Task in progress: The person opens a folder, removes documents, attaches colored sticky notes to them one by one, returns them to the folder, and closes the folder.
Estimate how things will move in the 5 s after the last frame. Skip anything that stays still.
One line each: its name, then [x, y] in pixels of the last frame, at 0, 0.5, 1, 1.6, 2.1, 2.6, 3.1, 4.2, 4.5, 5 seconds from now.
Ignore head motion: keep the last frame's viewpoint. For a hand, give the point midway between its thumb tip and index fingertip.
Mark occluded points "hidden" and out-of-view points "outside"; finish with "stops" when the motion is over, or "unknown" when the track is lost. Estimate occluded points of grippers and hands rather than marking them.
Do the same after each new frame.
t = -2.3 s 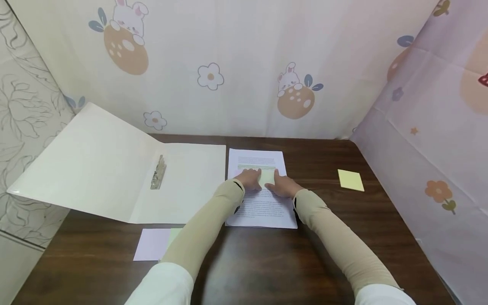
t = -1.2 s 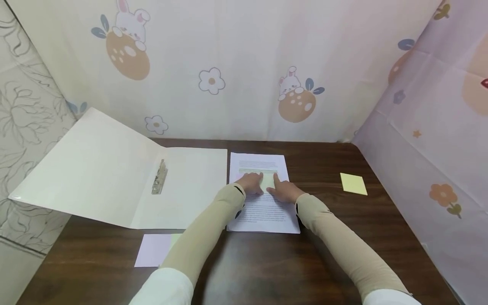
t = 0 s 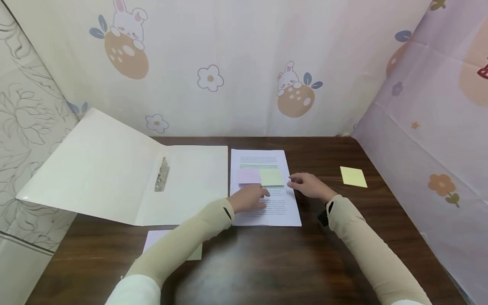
printed white paper sheet: [262, 187] [263, 188] [263, 184] [259, 173] [245, 163] [208, 155] [200, 169] stops
left hand: [275, 203] [276, 220] [272, 218] [261, 196] [235, 181] [193, 178] [179, 185] [240, 189] [248, 190] [254, 197]
right hand: [296, 182] [298, 185] [303, 186] [299, 187] [294, 193] stops

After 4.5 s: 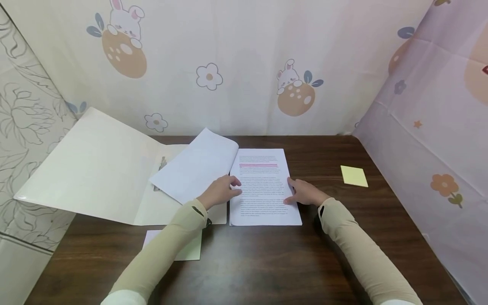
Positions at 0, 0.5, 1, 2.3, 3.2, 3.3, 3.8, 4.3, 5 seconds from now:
yellow sticky note pad: [354, 175] [354, 175] [354, 175] [351, 175] [353, 181] [352, 181] [346, 178] [333, 178] [310, 178]
right hand: [294, 191] [294, 190] [292, 191] [355, 174] [365, 178] [366, 178] [361, 176] [351, 172] [324, 173]

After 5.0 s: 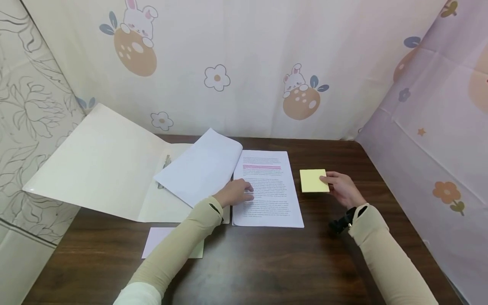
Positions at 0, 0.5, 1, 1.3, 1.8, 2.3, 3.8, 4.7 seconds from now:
yellow sticky note pad: [314, 180] [301, 178] [287, 181] [282, 184] [279, 184] [273, 189] [267, 193] [269, 201]
left hand: [260, 195] [262, 187] [266, 183] [269, 183] [272, 181] [272, 181] [271, 185] [275, 187]
right hand: [328, 176] [316, 173] [303, 174] [298, 176] [295, 178] [289, 184] [272, 198] [283, 190]

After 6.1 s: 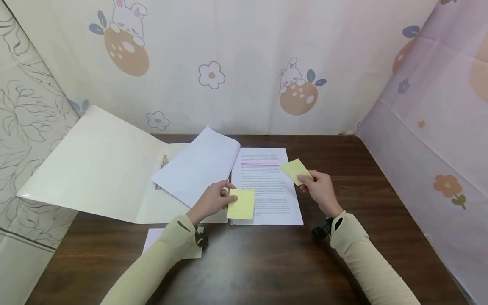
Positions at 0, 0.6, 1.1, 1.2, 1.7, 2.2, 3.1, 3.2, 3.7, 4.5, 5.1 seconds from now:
yellow sticky note pad: [241, 204] [227, 236] [223, 239] stops
single yellow sticky note: [296, 171] [294, 170] [292, 171] [292, 172] [288, 174] [287, 175] [283, 177] [282, 177] [278, 181] [259, 189] [258, 192]
left hand: [244, 196] [228, 226] [222, 229] [222, 228] [227, 222] [231, 218] [238, 212] [238, 210] [241, 209] [258, 195] [261, 193]
right hand: [306, 176] [307, 175] [304, 176] [304, 177] [302, 179] [301, 178] [297, 180] [296, 182] [291, 184] [275, 192] [270, 196]

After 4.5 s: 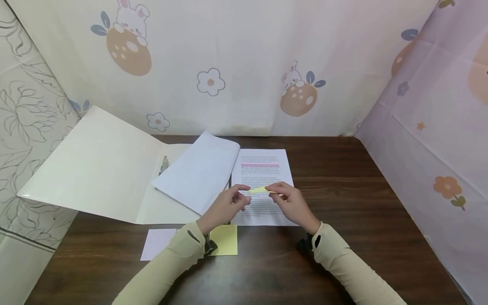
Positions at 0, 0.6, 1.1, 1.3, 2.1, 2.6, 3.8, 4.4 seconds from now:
left hand: [258, 195] [261, 194] [261, 196] [262, 195] [264, 187] stops

